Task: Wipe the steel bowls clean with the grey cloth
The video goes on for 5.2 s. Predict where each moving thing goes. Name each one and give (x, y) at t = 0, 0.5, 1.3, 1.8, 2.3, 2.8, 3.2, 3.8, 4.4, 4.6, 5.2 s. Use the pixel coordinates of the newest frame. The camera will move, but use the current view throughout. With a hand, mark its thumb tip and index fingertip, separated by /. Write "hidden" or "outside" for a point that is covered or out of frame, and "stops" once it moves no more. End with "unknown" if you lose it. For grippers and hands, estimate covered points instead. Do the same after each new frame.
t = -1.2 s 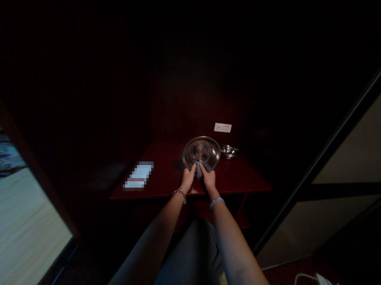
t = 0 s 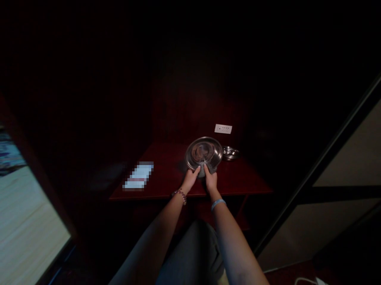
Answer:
grey cloth: (205, 168) (210, 168) (204, 167) (205, 167) (205, 168) (205, 168) (207, 168) (213, 168) stops
left hand: (201, 167)/(200, 163) (192, 163)/(193, 162) (200, 167)/(200, 163) stops
right hand: (205, 166)/(206, 164) (210, 165)/(212, 162) (204, 165)/(204, 161) (202, 167)/(203, 162) (203, 167)/(204, 162) (203, 167)/(204, 163) (205, 166)/(206, 163) (211, 166)/(213, 163) stops

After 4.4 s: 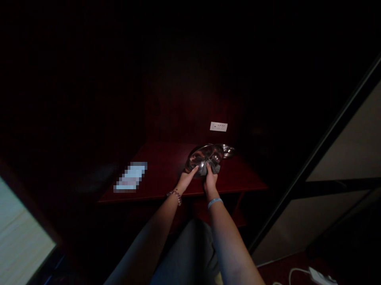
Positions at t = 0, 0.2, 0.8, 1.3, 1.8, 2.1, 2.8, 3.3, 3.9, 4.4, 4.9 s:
left hand: (197, 167)/(196, 165) (200, 171)/(198, 167) (195, 168)/(194, 165) (194, 164)/(193, 163) (189, 162)/(188, 163) (196, 166)/(194, 163) (195, 167)/(193, 163) (193, 165)/(191, 162) (197, 166)/(195, 162) (187, 162)/(188, 163) (191, 164)/(191, 165)

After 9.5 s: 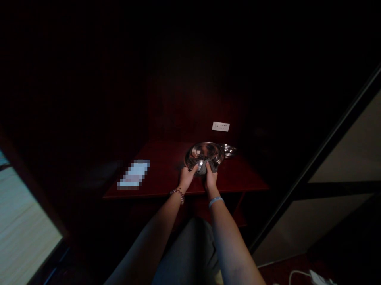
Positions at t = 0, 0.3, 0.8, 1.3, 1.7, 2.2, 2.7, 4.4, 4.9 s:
left hand: (198, 165)/(197, 165) (190, 161)/(191, 167) (201, 167)/(199, 164) (190, 161)/(191, 165) (197, 164)/(196, 165) (194, 163)/(194, 166) (199, 167)/(197, 166) (193, 165)/(195, 165) (194, 164)/(196, 166)

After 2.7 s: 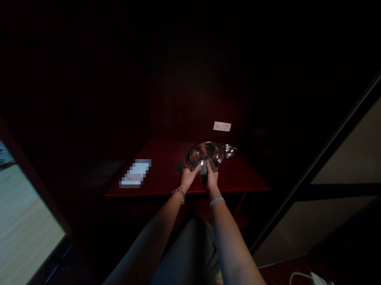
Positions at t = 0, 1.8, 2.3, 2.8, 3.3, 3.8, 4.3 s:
left hand: (200, 166)/(198, 165) (194, 164)/(196, 165) (195, 163)/(196, 166) (196, 166)/(195, 163) (187, 161)/(190, 163) (201, 166)/(201, 163) (188, 160)/(191, 163)

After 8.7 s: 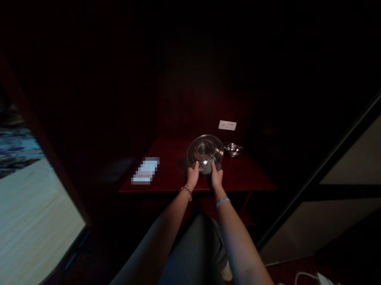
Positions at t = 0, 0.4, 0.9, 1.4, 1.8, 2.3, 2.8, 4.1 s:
grey cloth: (213, 165) (213, 164) (214, 165) (215, 164) (215, 164) (214, 165) (214, 166) (227, 168)
left hand: (198, 162)/(199, 160) (198, 161)/(199, 159) (205, 164)/(205, 162) (197, 159)/(197, 160) (203, 161)/(202, 161) (195, 159)/(195, 160) (204, 163)/(203, 161) (193, 163)/(191, 158)
right hand: (212, 162)/(212, 162) (213, 162)/(212, 162) (215, 162)/(214, 161) (214, 162)/(213, 161) (215, 162)/(214, 161) (213, 162)/(211, 162) (215, 162)/(213, 162) (230, 168)/(230, 164)

